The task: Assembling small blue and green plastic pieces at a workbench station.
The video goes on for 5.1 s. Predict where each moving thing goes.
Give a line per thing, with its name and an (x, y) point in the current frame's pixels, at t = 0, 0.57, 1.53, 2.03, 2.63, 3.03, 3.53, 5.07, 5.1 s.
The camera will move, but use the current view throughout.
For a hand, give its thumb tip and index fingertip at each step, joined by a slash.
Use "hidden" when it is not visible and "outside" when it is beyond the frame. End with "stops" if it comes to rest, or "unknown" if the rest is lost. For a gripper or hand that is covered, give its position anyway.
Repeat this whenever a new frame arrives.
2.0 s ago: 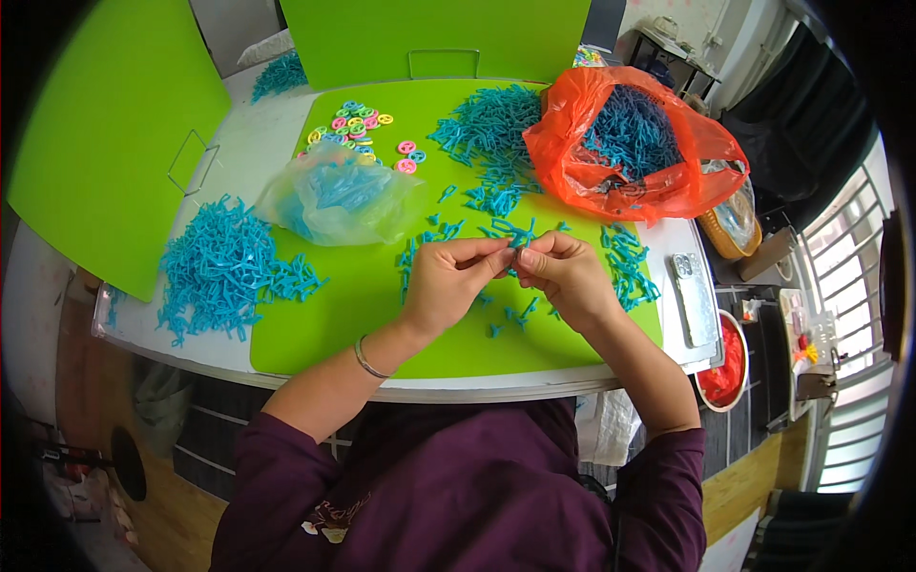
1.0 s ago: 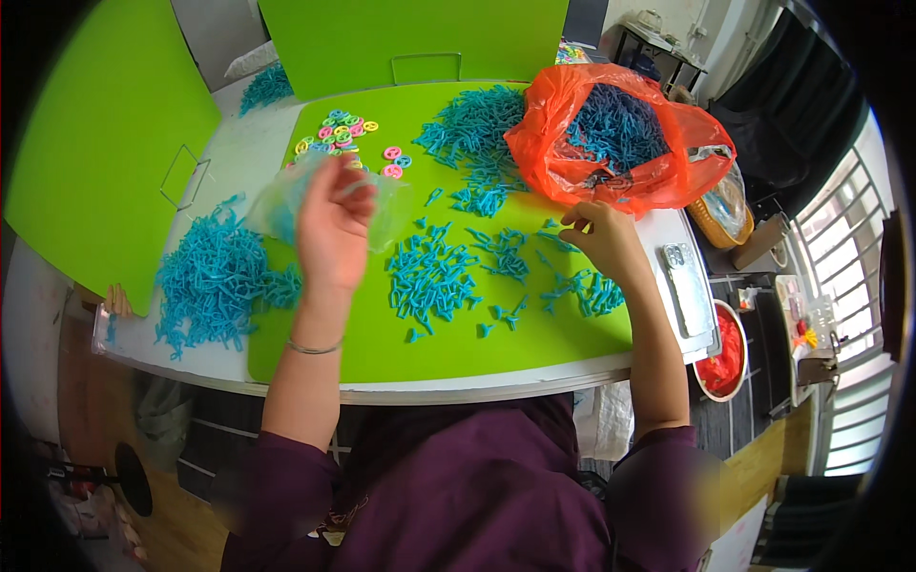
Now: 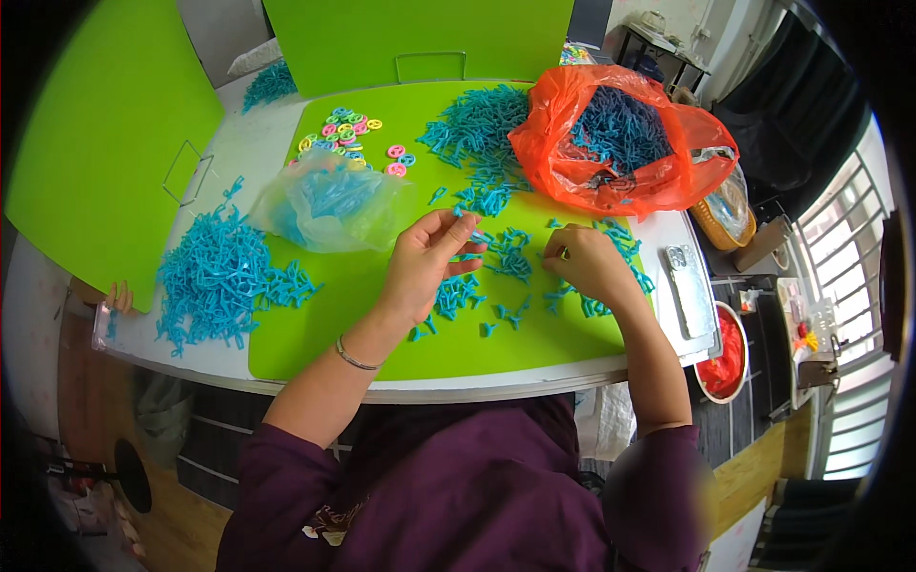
blue plastic linked assembly: (469, 229) (468, 230) (466, 231) (469, 233) (472, 235) (487, 237) (489, 234) (503, 241) (503, 242)
right hand: (553, 263)/(557, 255) (585, 271)/(582, 257) (537, 257)/(537, 242) (539, 273)/(532, 247) (512, 253)/(513, 241) (520, 238)/(522, 231) (523, 238)/(526, 229) (516, 246)/(515, 246) (518, 244)/(516, 246)

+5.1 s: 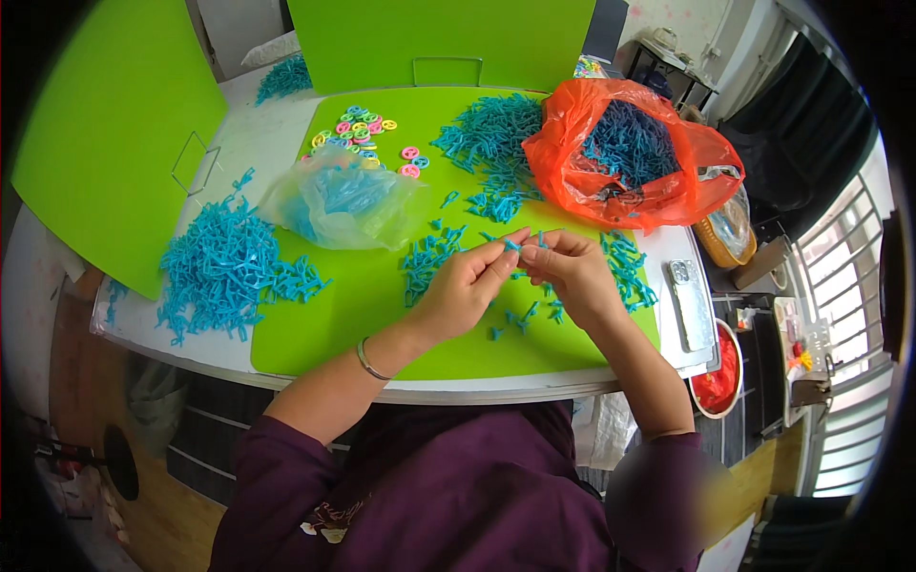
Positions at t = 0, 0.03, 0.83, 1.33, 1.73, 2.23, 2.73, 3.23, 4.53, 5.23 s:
blue plastic linked assembly: (515, 246) (516, 247) (490, 254) (501, 264) (524, 259) (520, 273) (515, 275) (498, 236) (507, 241) (515, 244)
left hand: (509, 254)/(524, 253) (512, 255)/(527, 252) (514, 258)/(513, 255) (518, 276)/(512, 268) (515, 261)/(516, 263) (512, 267)/(507, 270) (509, 272)/(501, 276) (484, 231)/(495, 236) (496, 247)/(508, 246) (502, 252)/(510, 247)
right hand: (528, 252)/(527, 252) (529, 251)/(528, 252) (550, 233)/(533, 228) (546, 245)/(535, 238) (547, 245)/(534, 246) (528, 261)/(526, 264) (522, 261)/(520, 268) (540, 243)/(528, 238) (548, 246)/(539, 241) (535, 254)/(531, 253)

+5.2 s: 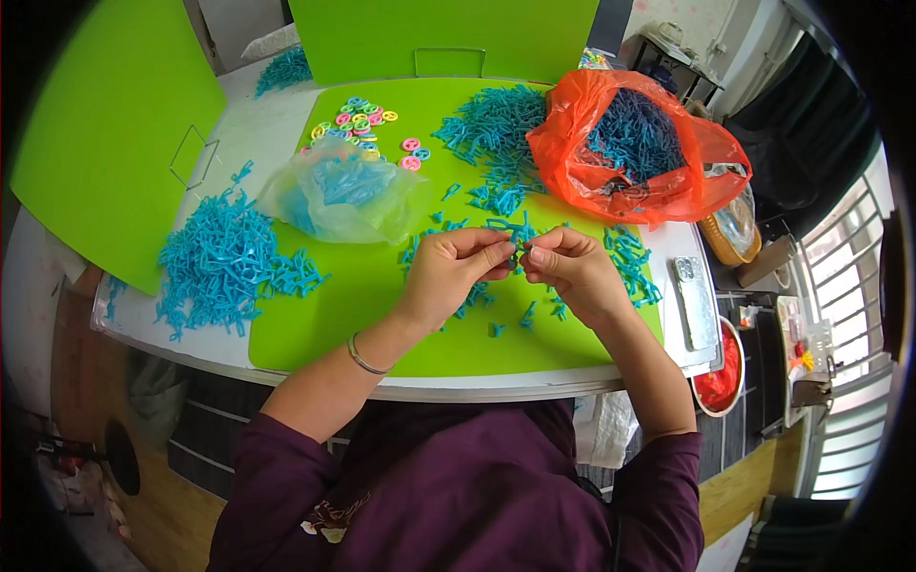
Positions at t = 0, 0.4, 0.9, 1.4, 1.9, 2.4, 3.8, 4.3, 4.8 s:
blue plastic linked assembly: hidden hidden hidden hidden hidden hidden hidden (521, 257) (495, 213)
handful of small blue plastic pieces: (497, 197) (497, 197) (497, 197) (497, 197) (497, 197) (508, 207) (510, 255) hidden hidden
left hand: (503, 247)/(511, 242) (501, 250)/(506, 244) (503, 243)/(508, 237) (200, 202)/(206, 163) (478, 219)/(482, 215) (510, 216)/(512, 199) (502, 251)/(503, 240) (521, 256)/(519, 258) (486, 217)/(493, 211)
right hand: (537, 249)/(534, 248) (529, 256)/(527, 255) (528, 246)/(521, 243) (544, 229)/(535, 230) (538, 251)/(536, 236) (550, 234)/(549, 217) (551, 250)/(546, 239) (536, 270)/(535, 255) (526, 277)/(523, 261)

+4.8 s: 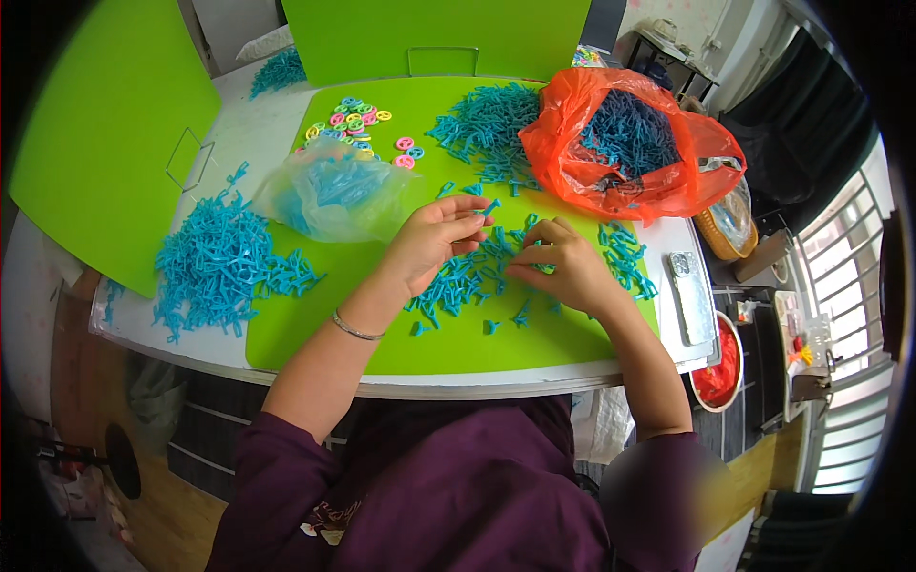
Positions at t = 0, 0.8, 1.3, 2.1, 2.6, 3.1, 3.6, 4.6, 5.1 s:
blue plastic linked assembly: (488, 210) (511, 227) (514, 222) (512, 239) (453, 208) (483, 218) (490, 206) (498, 216) (522, 250)
left hand: (479, 215)/(487, 209) (499, 230)/(504, 225) (505, 239)/(508, 233) (506, 223)/(522, 220) (453, 182)/(462, 188) (466, 193)/(473, 197) (466, 193)/(472, 187) (474, 203)/(480, 197) (508, 239)/(513, 235)
right hand: (520, 274)/(517, 258) (540, 235)/(538, 219) (535, 236)/(538, 226) (540, 226)/(537, 229) (527, 249)/(525, 238) (526, 271)/(520, 258) (554, 240)/(536, 234) (543, 259)/(540, 249) (551, 237)/(533, 229)

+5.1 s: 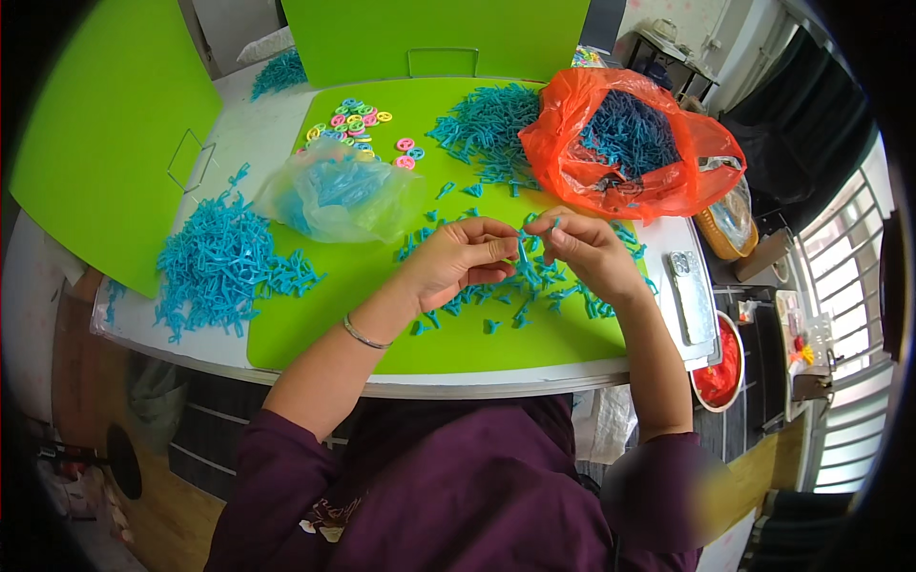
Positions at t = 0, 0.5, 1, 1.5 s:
left hand: (508, 239)/(514, 235) (512, 251)/(517, 239) stops

